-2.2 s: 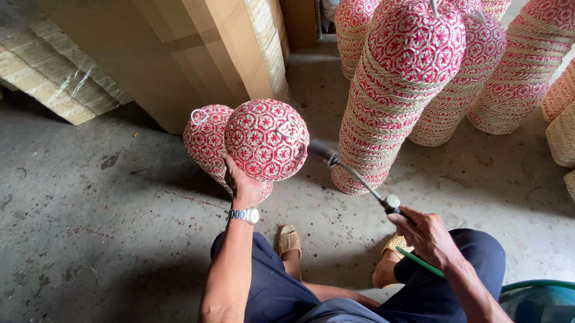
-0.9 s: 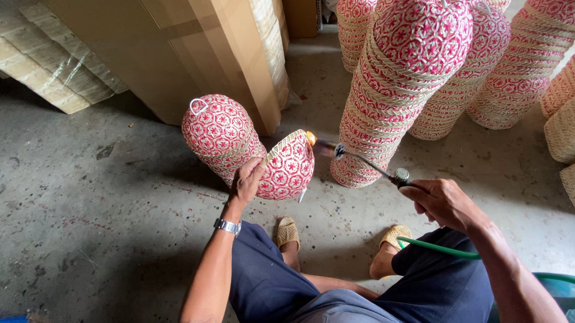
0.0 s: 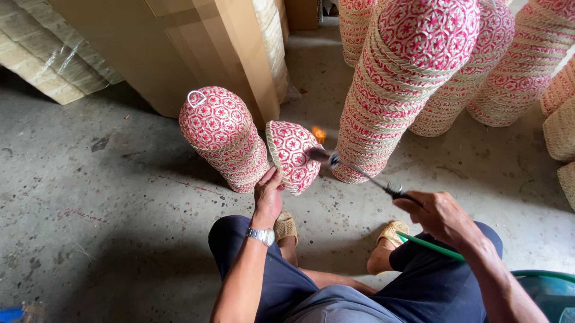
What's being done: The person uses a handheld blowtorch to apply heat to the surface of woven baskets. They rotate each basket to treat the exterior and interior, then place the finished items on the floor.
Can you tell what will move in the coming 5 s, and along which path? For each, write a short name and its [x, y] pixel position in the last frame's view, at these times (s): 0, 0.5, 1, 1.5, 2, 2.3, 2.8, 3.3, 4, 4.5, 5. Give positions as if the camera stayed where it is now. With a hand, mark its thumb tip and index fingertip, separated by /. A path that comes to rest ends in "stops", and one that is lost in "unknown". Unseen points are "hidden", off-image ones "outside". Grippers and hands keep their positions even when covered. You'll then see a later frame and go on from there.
pink and cream woven basket: [293, 156] [278, 145] [276, 146] [276, 154] [291, 162] [283, 156] [275, 158] [313, 181] [331, 196] [308, 173] [292, 173]
handheld gas blowtorch with green hose: [373, 180] [372, 181] [379, 182] [403, 175] [376, 168] [373, 183] [372, 187] [352, 152] [364, 139] [344, 172] [349, 171]
left hand: [279, 171]/[279, 164] [258, 165]/[262, 161] [246, 169]/[252, 161] [229, 161]/[235, 148] [270, 160]/[275, 158] [270, 155]/[269, 150] [262, 150]/[260, 147] [299, 166]/[297, 165] [305, 219]/[309, 211] [291, 198]/[284, 181] [274, 197]/[261, 174]
right hand: [395, 203]/[399, 204] [393, 209]/[398, 211] [404, 202]/[414, 221] [429, 189]/[439, 214] [407, 184]/[424, 206] [401, 203]/[413, 216] [398, 206]/[409, 220] [349, 195]/[367, 194] [372, 177]/[382, 175] [361, 205]/[366, 200] [375, 198]/[378, 196]

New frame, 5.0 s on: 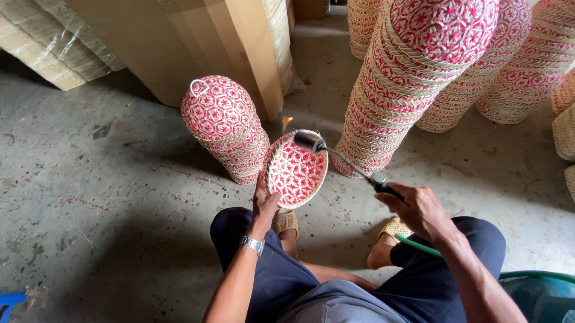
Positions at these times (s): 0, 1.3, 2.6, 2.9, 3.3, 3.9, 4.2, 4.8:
pink and cream woven basket: [296, 169] [282, 168] [297, 151] [297, 149] [285, 146] [279, 144] [271, 143] [325, 166]
handheld gas blowtorch with green hose: [356, 170] [362, 160] [365, 156] [354, 162] [369, 153] [370, 165] [379, 169] [384, 129]
left hand: [278, 193]/[265, 169] [260, 181]/[243, 158] [292, 188]/[288, 172] [293, 185]/[284, 170] [287, 184]/[273, 167] [286, 180]/[281, 167] [288, 176]/[282, 168] [326, 216]/[323, 203]
right hand: [382, 197]/[385, 195] [393, 184]/[399, 194] [386, 188]/[392, 187] [374, 188]/[378, 184] [390, 186]/[397, 188] [390, 196]/[394, 198] [397, 209]/[401, 216] [372, 170]/[378, 170]

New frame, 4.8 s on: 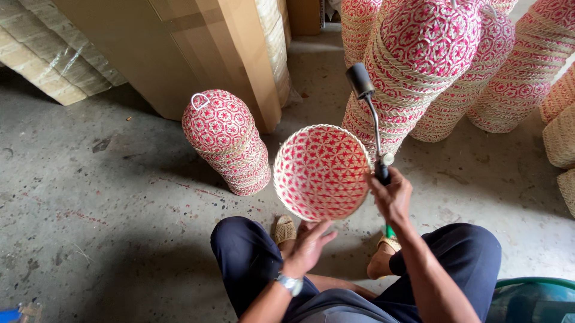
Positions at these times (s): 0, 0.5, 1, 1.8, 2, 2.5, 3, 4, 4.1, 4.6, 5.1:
pink and cream woven basket: [322, 173] [342, 214] [336, 223] [310, 176] [310, 175] [301, 179] [289, 167] [265, 156] [260, 157] [264, 162] [293, 169]
handheld gas blowtorch with green hose: [377, 136] [361, 145] [349, 149] [347, 197] [340, 189] [333, 178] [366, 175] [357, 202] [362, 192] [353, 195] [341, 190]
left hand: [323, 222]/[320, 210] [298, 195]/[297, 178] [303, 198]/[309, 198] [292, 206]/[293, 192] [297, 203]/[294, 193] [296, 208]/[281, 194] [286, 200]/[272, 185] [274, 188]/[275, 186] [275, 189]/[276, 187] [279, 194]/[276, 192] [300, 204]/[297, 198]
right hand: [367, 175]/[373, 176] [374, 186]/[385, 182] [367, 183]/[377, 178] [367, 218]/[372, 208] [360, 220]/[365, 213] [352, 205]/[358, 199] [385, 203]/[391, 198] [383, 224]/[386, 221] [384, 222]/[387, 220] [376, 222]/[378, 216] [359, 213]/[366, 208]

